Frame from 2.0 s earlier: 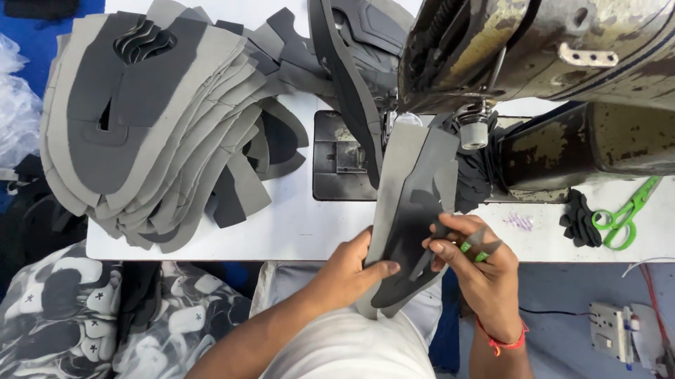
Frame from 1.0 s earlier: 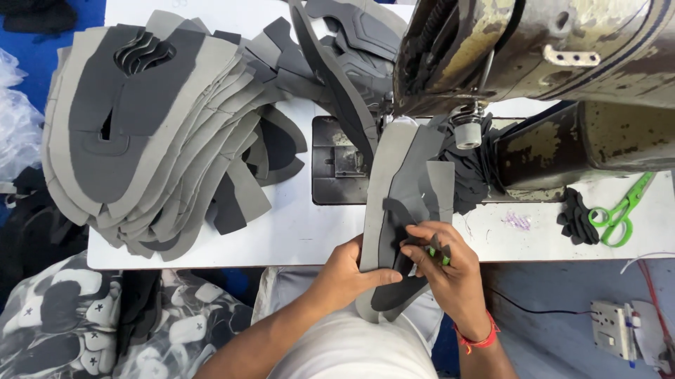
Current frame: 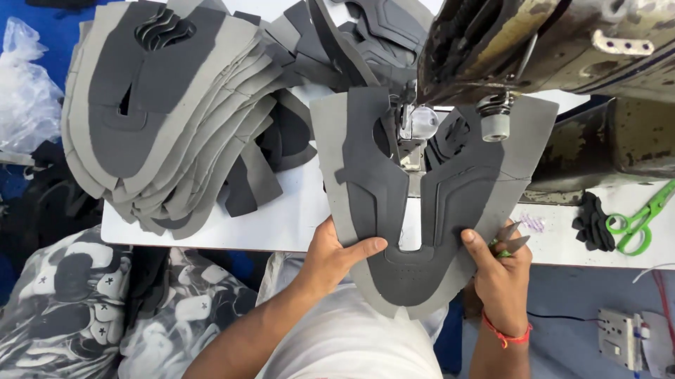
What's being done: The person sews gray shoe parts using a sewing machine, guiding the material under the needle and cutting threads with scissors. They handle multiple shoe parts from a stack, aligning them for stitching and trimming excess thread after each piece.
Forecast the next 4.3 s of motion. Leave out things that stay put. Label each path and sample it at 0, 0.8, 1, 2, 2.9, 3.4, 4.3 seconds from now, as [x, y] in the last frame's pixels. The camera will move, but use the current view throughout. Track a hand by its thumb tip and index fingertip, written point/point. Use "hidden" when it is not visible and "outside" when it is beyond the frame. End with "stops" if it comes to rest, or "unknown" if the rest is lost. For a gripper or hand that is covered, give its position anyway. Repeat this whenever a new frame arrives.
gray shoe upper: [413, 211] [418, 211] [418, 212] [391, 211] [406, 207] [414, 196] [412, 203]
dark curved overlay strip: [374, 195] [379, 193] [380, 194] [399, 208] [381, 187] stops
green-handled thread snips: [507, 243] [507, 245] [506, 245] [434, 229] [491, 248] stops
left hand: [383, 243]/[375, 217] [388, 247]/[380, 226] [388, 247]/[380, 227] [390, 264]/[387, 240] [382, 242]/[380, 223] [381, 235]/[379, 219] [382, 238]/[377, 217]
right hand: [467, 232]/[471, 218] [466, 233]/[472, 223] [466, 234]/[470, 219] [394, 230]/[411, 194] [450, 244]/[459, 220] [450, 243]/[464, 226] [449, 244]/[460, 226]

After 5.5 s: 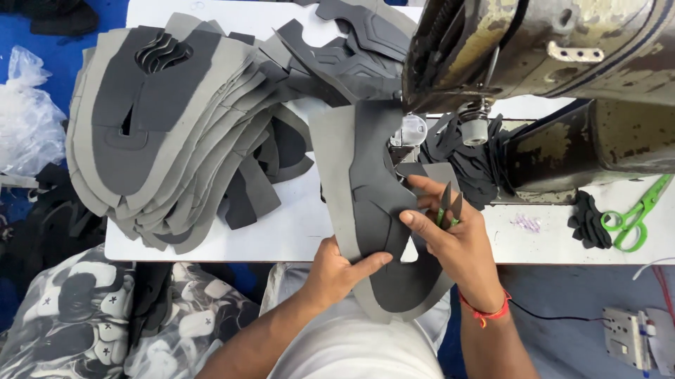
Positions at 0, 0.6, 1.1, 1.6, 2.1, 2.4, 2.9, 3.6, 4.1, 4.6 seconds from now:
gray shoe upper: [382, 211] [379, 210] [421, 192] [354, 172] [344, 138] [349, 125] [355, 128] [349, 131] [359, 118] [384, 102]
dark curved overlay strip: [390, 200] [391, 217] [410, 229] [361, 199] [352, 179] [350, 165] [373, 164] [371, 165] [374, 148] [386, 128]
green-handled thread snips: [448, 208] [445, 230] [458, 256] [412, 203] [397, 186] [396, 176] [423, 159] [426, 161] [420, 151] [514, 211]
left hand: [386, 258]/[381, 239] [377, 257]/[376, 240] [399, 220]/[397, 204] [380, 168]/[380, 167] [371, 150]/[376, 150] [372, 141]/[376, 142] [373, 131]/[379, 130] [374, 143]/[376, 103] [376, 128]/[384, 96] [380, 123]/[362, 99]
right hand: [405, 216]/[412, 183] [401, 229]/[407, 208] [418, 246]/[430, 237] [377, 203]/[396, 208] [363, 183]/[372, 186] [362, 169]/[368, 176] [387, 157]/[396, 157] [391, 157]/[405, 143] [391, 135]/[402, 133] [473, 190]/[485, 184]

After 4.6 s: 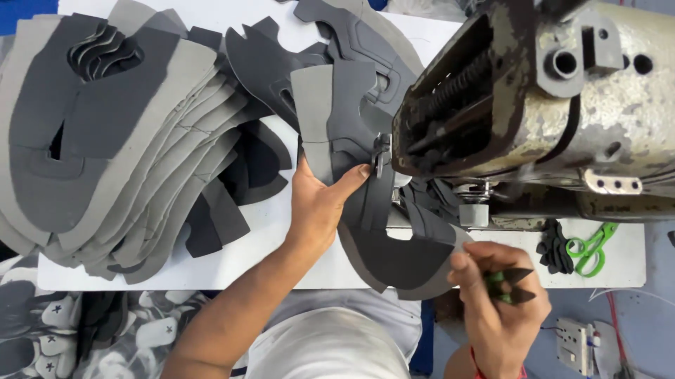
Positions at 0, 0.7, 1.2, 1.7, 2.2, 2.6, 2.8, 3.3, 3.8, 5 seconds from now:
gray shoe upper: [380, 195] [346, 211] [327, 244] [327, 244] [384, 222] [390, 225] [390, 222] [394, 217] [394, 209] [369, 148]
dark curved overlay strip: [374, 174] [371, 178] [370, 186] [369, 196] [374, 199] [371, 195] [375, 193] [379, 189] [377, 180] [376, 108]
green-handled thread snips: [506, 286] [418, 239] [323, 195] [382, 294] [487, 267] [465, 295] [465, 295] [464, 296] [464, 289] [467, 236]
gray shoe upper: [269, 72] [269, 72] [307, 67] [281, 54] stops
left hand: [368, 170]/[350, 135] [329, 174]/[284, 137] [277, 181]/[269, 154] [224, 120]/[174, 90] [363, 222]/[370, 212] [367, 225]/[368, 205] [373, 226]/[373, 207] [379, 227]/[375, 214] [375, 216]/[370, 199] [373, 185]/[367, 163]
right hand: [465, 255]/[478, 249] [428, 254]/[422, 236] [307, 203]/[337, 188] [345, 303]/[371, 269] [458, 249]/[462, 247] [433, 270]/[451, 254] [432, 272]/[449, 257] [434, 272]/[447, 262] [431, 264]/[445, 255] [434, 211]/[441, 206]

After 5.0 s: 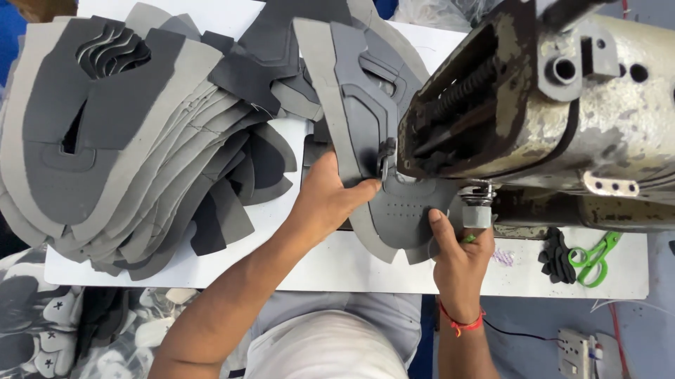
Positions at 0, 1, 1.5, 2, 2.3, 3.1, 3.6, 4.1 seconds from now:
gray shoe upper: [374, 147] [343, 197] [340, 194] [362, 202] [379, 196] [378, 192] [379, 180] [383, 173]
green-handled thread snips: [469, 238] [444, 217] [432, 206] [446, 224] [439, 264] [454, 252] [457, 226] [445, 225]
left hand: [377, 184]/[371, 163] [362, 186]/[359, 163] [360, 178]/[367, 160] [370, 191]/[368, 173] [378, 195]/[370, 174] [365, 239]/[360, 198] [367, 205]/[363, 165] [367, 174]/[378, 141]
right hand: [437, 213]/[444, 208] [443, 200]/[450, 197] [401, 197]/[404, 184] [413, 217]/[427, 200] [395, 263]/[429, 206] [421, 243]/[439, 221] [423, 213]/[439, 187] [415, 217]/[419, 192]

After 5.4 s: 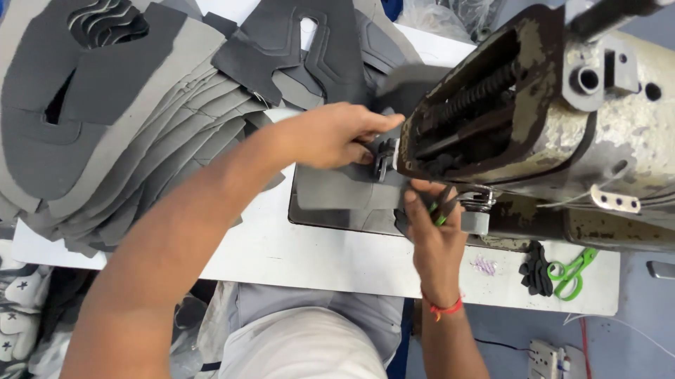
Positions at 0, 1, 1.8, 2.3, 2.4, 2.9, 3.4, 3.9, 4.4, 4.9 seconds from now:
gray shoe upper: [369, 163] [377, 115] [345, 122] stops
green-handled thread snips: [441, 208] hidden hidden [399, 296] [381, 306] [325, 342] [424, 335] [516, 330] [469, 313] [449, 351]
gray shoe upper: [79, 84] [79, 84] [87, 89] [90, 86] [80, 84] [123, 240] [408, 298] [407, 248] [410, 262] [401, 309]
dark curved overlay strip: hidden hidden hidden [366, 277] [347, 287] [286, 360] [410, 326] [491, 291] [443, 276] [423, 312]
left hand: [368, 155]/[411, 113] [352, 141]/[353, 98] [59, 85]/outside [57, 96]/outside [43, 86]/outside outside/[56, 317] [349, 329]/[356, 308] [379, 259]/[368, 247] [372, 297]/[370, 280] [360, 343]/[365, 316]
right hand: [408, 198]/[409, 191] [442, 201]/[446, 199] [496, 198]/[495, 194] [384, 284]/[378, 276] [359, 296]/[348, 285] outside/[284, 320] [422, 305]/[422, 299] [499, 302]/[514, 293] [432, 297]/[464, 268] [417, 330]/[429, 313]

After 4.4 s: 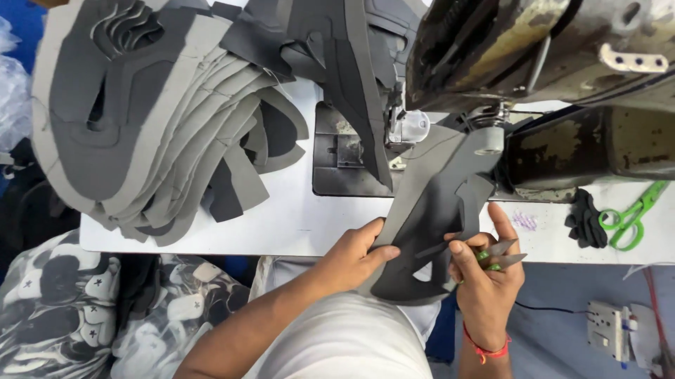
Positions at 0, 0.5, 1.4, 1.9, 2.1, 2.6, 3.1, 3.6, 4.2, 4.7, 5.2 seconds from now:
green-handled thread snips: [498, 256] [480, 298] [410, 232] [413, 231] [431, 224] [425, 221] [425, 224] [482, 229] [495, 246] [485, 240] [481, 234]
gray shoe upper: [432, 216] [425, 260] [355, 229] [353, 222] [353, 214] [364, 211] [362, 210] [368, 204] [400, 203] [397, 203] [378, 206]
dark curved overlay strip: [466, 221] [449, 261] [364, 203] [366, 206] [366, 204] [378, 208] [377, 209] [368, 195] [371, 188] [371, 191] [366, 191]
left hand: [396, 253]/[393, 238] [383, 291]/[388, 267] [352, 259]/[354, 233] [356, 263]/[356, 235] [357, 260]/[356, 235] [366, 262]/[359, 229] [369, 263]/[364, 233] [368, 249]/[364, 226] [367, 243]/[359, 216] [367, 242]/[358, 214] [362, 240]/[353, 215]
right hand: [457, 243]/[488, 211] [444, 280]/[456, 262] [371, 234]/[377, 212] [377, 233]/[381, 210] [388, 224]/[392, 204] [384, 227]/[392, 191] [383, 227]/[394, 193] [467, 220]/[458, 229] [452, 237]/[462, 215] [446, 234]/[454, 214] [448, 225]/[457, 209]

